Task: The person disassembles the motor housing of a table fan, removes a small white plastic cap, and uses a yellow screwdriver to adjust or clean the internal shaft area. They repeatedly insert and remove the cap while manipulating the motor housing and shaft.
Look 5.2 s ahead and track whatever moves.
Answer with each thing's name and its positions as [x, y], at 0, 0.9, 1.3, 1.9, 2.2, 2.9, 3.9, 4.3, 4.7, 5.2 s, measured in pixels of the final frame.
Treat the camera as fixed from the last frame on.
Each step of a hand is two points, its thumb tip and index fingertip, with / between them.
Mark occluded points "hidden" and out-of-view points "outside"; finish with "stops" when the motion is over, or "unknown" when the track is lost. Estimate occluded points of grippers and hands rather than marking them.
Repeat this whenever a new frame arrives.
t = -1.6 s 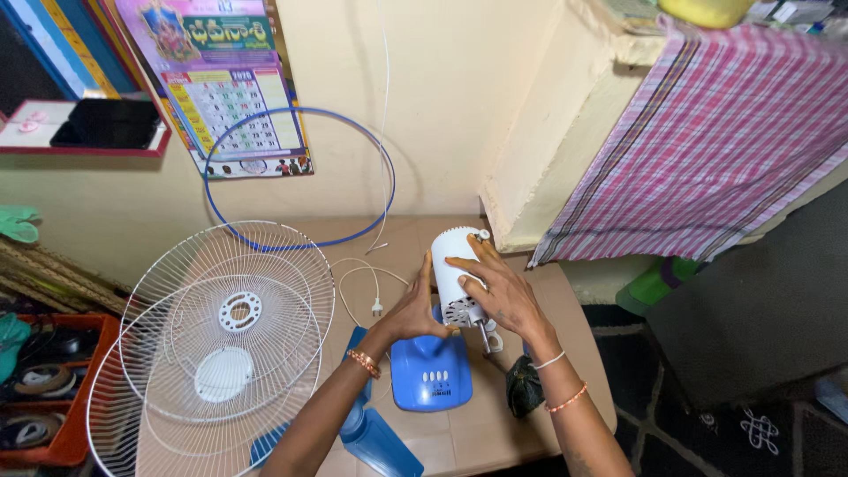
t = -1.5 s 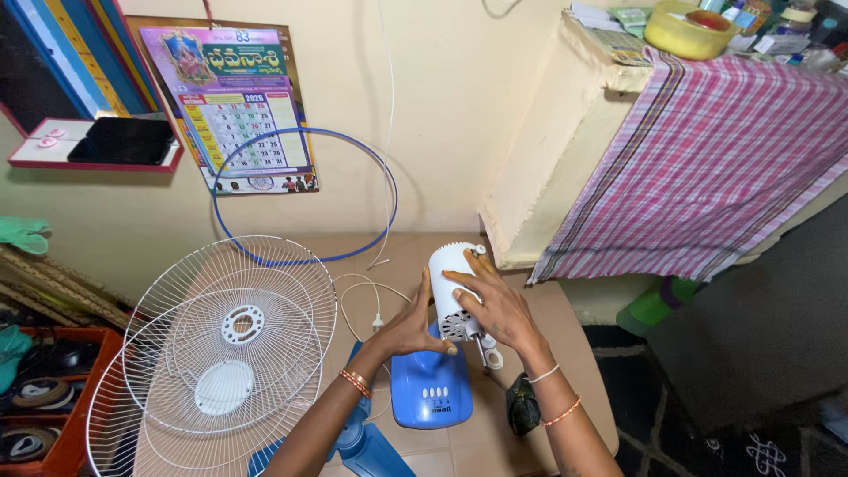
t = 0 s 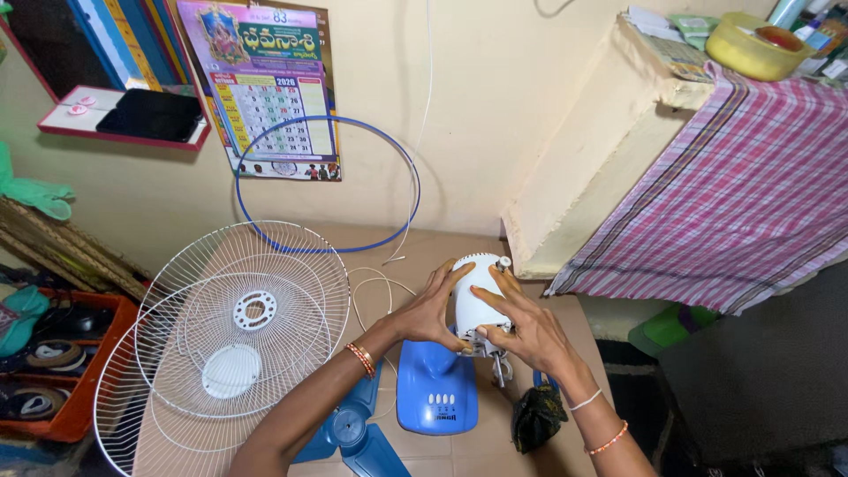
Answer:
white fan motor housing: [481, 299] [491, 310] [490, 303] [491, 299] [493, 298] [479, 297] [494, 303] [500, 299] stops
left hand: [465, 356]/[471, 265] [462, 353]/[471, 263] [475, 352]/[475, 257] [479, 341]/[478, 259] [486, 342]/[478, 273] [466, 347]/[447, 312] [496, 351]/[468, 281] [524, 293]/[470, 244] [520, 307]/[473, 256] [519, 308]/[474, 257]
right hand: [482, 333]/[473, 290] [525, 342]/[509, 300] [516, 345]/[519, 275] [514, 341]/[517, 251] [515, 341]/[512, 257] [510, 349]/[515, 288] [524, 355]/[522, 266] [519, 282]/[506, 263] [527, 263]/[517, 250] [520, 277]/[503, 264]

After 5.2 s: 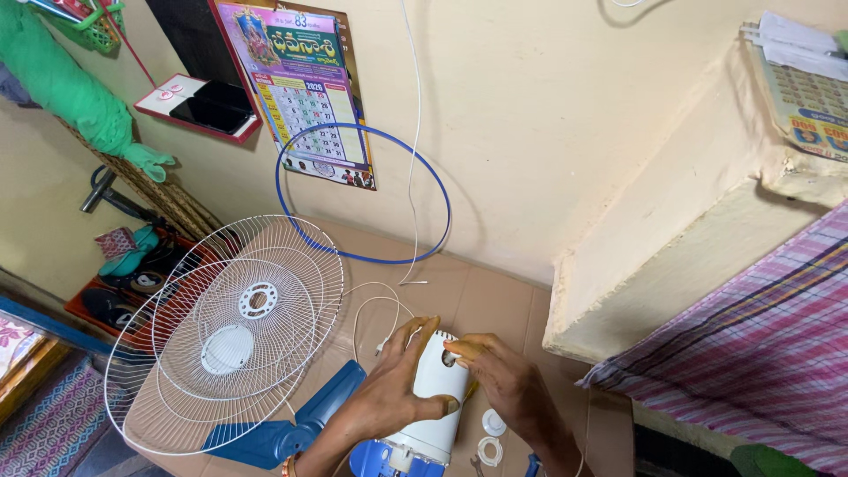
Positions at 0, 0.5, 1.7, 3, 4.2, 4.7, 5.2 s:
white fan motor housing: [436, 388] [433, 384] [427, 387] [429, 378] [435, 378] [432, 374] [431, 371]
left hand: [448, 411]/[430, 321] [450, 405]/[414, 315] [411, 374]/[423, 341] [392, 456]/[400, 340] [403, 446]/[416, 351] [400, 441]/[408, 387] [400, 426]/[408, 404]
right hand: [471, 367]/[450, 345] [453, 342]/[440, 325] [454, 344]/[446, 347] [461, 336]/[446, 337] [468, 336]/[457, 342] [461, 336]/[453, 322] [463, 336]/[459, 323]

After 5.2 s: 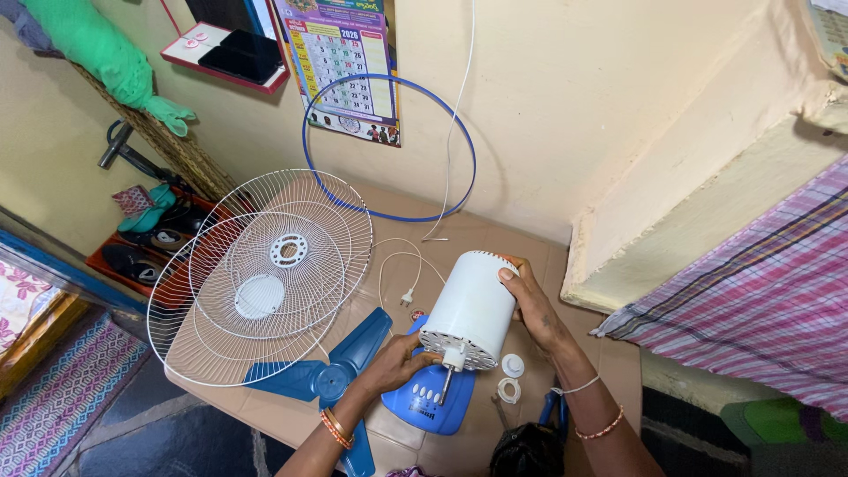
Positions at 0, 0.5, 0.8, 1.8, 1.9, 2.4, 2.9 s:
small white plastic knob cap: hidden hidden hidden [503, 284] [504, 283] [501, 277] [553, 326]
left hand: [440, 359]/[445, 342] [437, 365]/[435, 352] [436, 366]/[436, 357] [443, 358]/[433, 346] stops
right hand: [506, 271]/[497, 266] [501, 272]/[490, 271] [500, 273]/[491, 274] [492, 285]/[486, 263] [493, 285]/[486, 263] [499, 286]/[500, 266] [569, 326]/[556, 315]

